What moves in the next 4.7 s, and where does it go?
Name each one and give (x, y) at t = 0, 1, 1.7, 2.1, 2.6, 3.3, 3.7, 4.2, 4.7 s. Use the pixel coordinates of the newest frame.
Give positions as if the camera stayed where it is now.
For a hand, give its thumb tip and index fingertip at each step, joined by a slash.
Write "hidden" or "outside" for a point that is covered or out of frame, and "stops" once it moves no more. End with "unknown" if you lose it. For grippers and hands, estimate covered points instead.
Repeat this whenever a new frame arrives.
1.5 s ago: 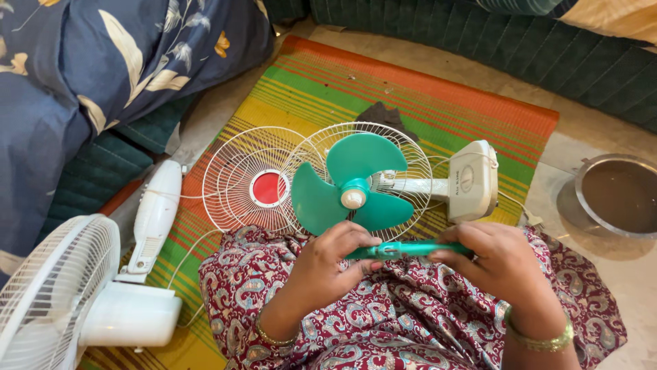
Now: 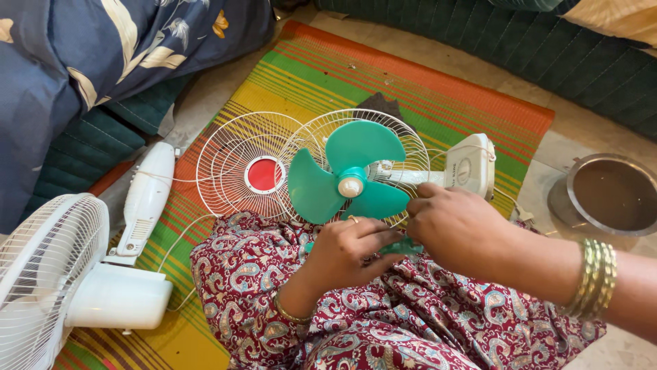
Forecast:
teal plastic fan guard ring: (395, 247) (379, 246) (382, 239) (383, 235) stops
left hand: (399, 259)/(397, 240) (389, 260)/(390, 238) (381, 252)/(377, 232) (383, 248)/(379, 226) (385, 250)/(379, 230) stops
right hand: (432, 243)/(421, 240) (411, 256)/(411, 240) (403, 246)/(400, 236) (409, 245)/(402, 234) (403, 240)/(400, 230) (413, 244)/(405, 237) (404, 249)/(403, 239) (412, 248)/(401, 235) (421, 244)/(407, 238)

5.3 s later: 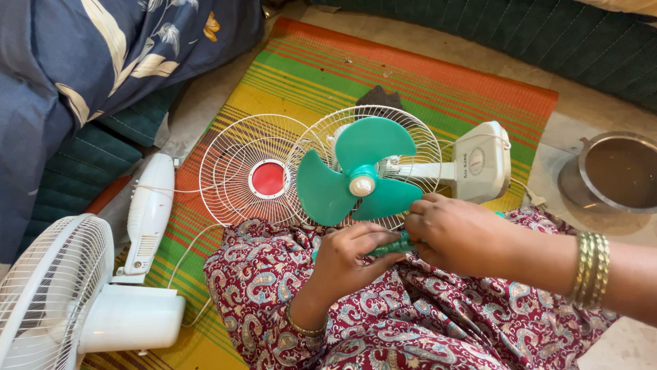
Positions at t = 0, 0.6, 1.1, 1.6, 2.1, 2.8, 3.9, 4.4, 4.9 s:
left hand: (401, 259)/(396, 238) (401, 261)/(396, 239) (396, 254)/(389, 234) (397, 251)/(389, 229) (397, 253)/(390, 233) (396, 250)/(387, 231) (392, 247)/(387, 225) stops
right hand: (422, 255)/(415, 238) (421, 251)/(419, 240) (416, 240)/(410, 229) (426, 237)/(408, 222) (418, 243)/(414, 232) (414, 239)/(410, 224) (407, 234)/(403, 219) stops

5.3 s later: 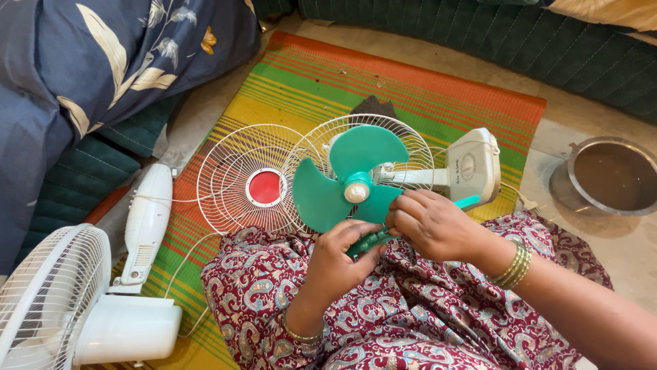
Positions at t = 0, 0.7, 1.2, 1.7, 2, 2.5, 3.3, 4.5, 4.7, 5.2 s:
left hand: (381, 250)/(376, 228) (387, 255)/(382, 232) (390, 257)/(381, 234) (387, 255)/(380, 233) (387, 254)/(379, 232) (386, 257)/(380, 235) (392, 254)/(374, 241) (391, 263)/(373, 246) stops
right hand: (394, 234)/(391, 222) (402, 242)/(402, 230) (398, 243)/(398, 230) (398, 239)/(394, 228) (398, 239)/(395, 229) (397, 240)/(396, 229) (394, 243)/(394, 231) (395, 247)/(387, 233) (400, 255)/(397, 238) (400, 251)/(395, 237)

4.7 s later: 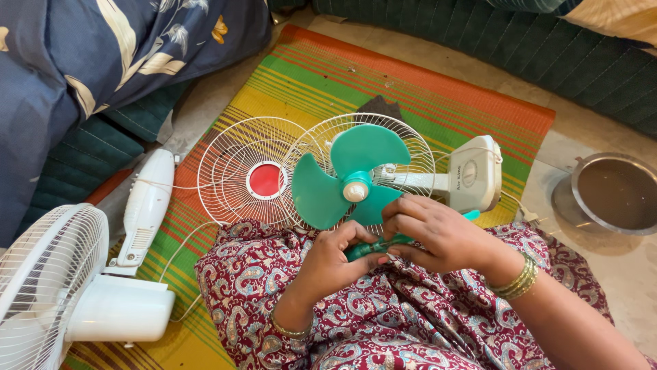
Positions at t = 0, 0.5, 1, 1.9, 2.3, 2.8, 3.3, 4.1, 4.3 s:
right hand: (395, 254)/(393, 237) (395, 250)/(391, 235) (395, 249)/(391, 235) (394, 249)/(391, 234) (388, 249)/(385, 236) (386, 249)/(383, 235) (388, 249)/(381, 236) (387, 248)/(381, 238) (383, 246)/(379, 233)

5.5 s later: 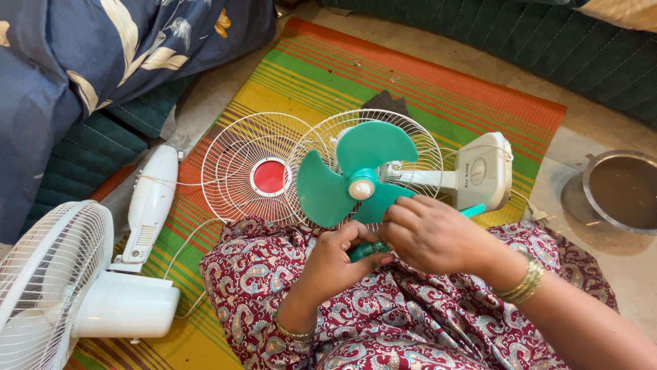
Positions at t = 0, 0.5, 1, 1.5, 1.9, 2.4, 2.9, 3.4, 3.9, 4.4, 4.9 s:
left hand: (389, 261)/(373, 246) (386, 262)/(372, 246) (384, 266)/(370, 238) (380, 258)/(366, 242) (378, 262)/(367, 246) (376, 253)/(364, 235) (379, 262)/(369, 244) (382, 265)/(370, 249) (378, 256)/(368, 236) (382, 266)/(374, 244) (372, 259)/(363, 233)
right hand: (394, 251)/(387, 236) (395, 256)/(391, 241) (397, 250)/(399, 240) (401, 251)/(388, 238) (396, 254)/(395, 243) (394, 248)/(384, 233) (394, 251)/(387, 238) (394, 252)/(394, 243) (391, 250)/(392, 236) (407, 261)/(402, 250) (419, 232)/(417, 223)

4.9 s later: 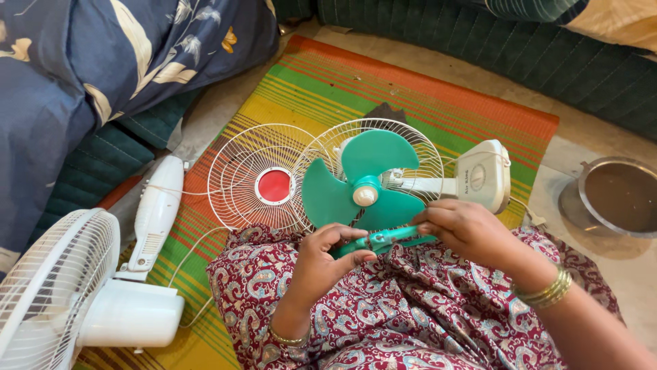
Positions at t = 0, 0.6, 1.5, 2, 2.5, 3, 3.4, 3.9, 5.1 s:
teal plastic fan guard ring: (390, 238) (373, 191) (365, 187) (364, 190) (360, 175) (368, 159) (367, 155) (359, 180) (403, 228)
small table fan with teal blades: (392, 186) (392, 186) (392, 186) (392, 186) (389, 177) (397, 169) (393, 167) (385, 187) (403, 181)
left hand: (375, 259)/(366, 233) (302, 182)/(299, 178) (292, 168)/(291, 156) (288, 198)/(284, 180) (288, 204)/(295, 209) (301, 194)/(292, 191) (366, 260)/(350, 265) (346, 168)/(346, 156) (407, 228)/(402, 199)
right hand: (420, 232)/(418, 224) (434, 155)/(433, 142) (420, 143)/(423, 134) (436, 178)/(441, 163) (425, 203)/(426, 206) (435, 195)/(433, 198) (434, 194)/(433, 201) (430, 201)/(434, 195) (435, 212)/(434, 203)

